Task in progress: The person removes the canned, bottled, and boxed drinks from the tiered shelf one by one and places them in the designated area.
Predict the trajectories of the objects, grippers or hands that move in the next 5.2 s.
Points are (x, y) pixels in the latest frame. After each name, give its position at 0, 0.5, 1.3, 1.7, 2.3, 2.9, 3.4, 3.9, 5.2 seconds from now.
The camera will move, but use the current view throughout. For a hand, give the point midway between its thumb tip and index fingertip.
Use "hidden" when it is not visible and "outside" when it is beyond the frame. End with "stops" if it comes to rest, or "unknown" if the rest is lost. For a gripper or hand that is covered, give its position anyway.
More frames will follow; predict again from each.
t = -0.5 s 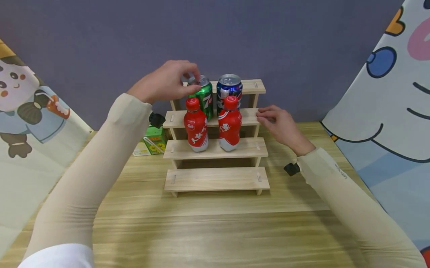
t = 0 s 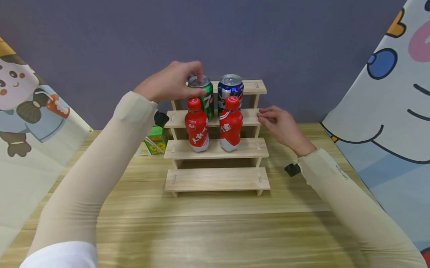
green 7-Up can: (202, 95) (199, 95) (192, 94) (182, 96) (140, 123) (149, 154) (152, 152) stops
left hand: (205, 87) (201, 87) (191, 87) (182, 90) (136, 118) (147, 151) (152, 148) (152, 145) (198, 87)

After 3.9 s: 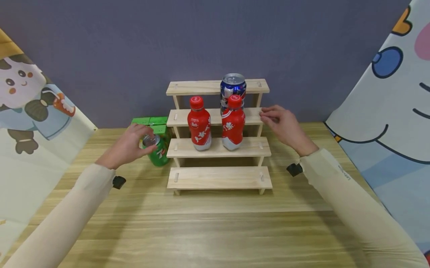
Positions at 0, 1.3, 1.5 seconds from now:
left hand: (155, 143) (201, 86) (212, 82)

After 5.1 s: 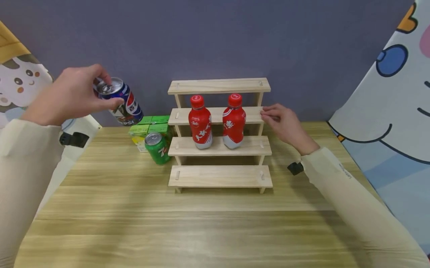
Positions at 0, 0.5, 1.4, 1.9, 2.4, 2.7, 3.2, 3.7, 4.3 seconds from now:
blue Pepsi can: (121, 101) (124, 143) (138, 148) (138, 153) stops
red drink bottle: (200, 124) (200, 124) (200, 124) (200, 124) (200, 124) (200, 124) (199, 124) (180, 129) (139, 147)
left hand: (114, 93) (122, 138) (137, 145) (139, 133) (173, 118) (191, 108) (201, 107) (177, 110) (135, 133)

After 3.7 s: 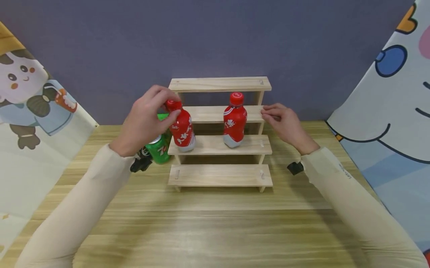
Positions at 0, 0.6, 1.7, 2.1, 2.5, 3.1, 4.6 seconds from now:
red drink bottle: (181, 127) (140, 146) (147, 160) (142, 159) stops
red drink bottle: (234, 121) (234, 121) (234, 121) (234, 121) (234, 121) (234, 121) (173, 104)
left hand: (178, 109) (135, 132) (144, 150) (146, 145) (176, 133) (236, 103) (158, 79)

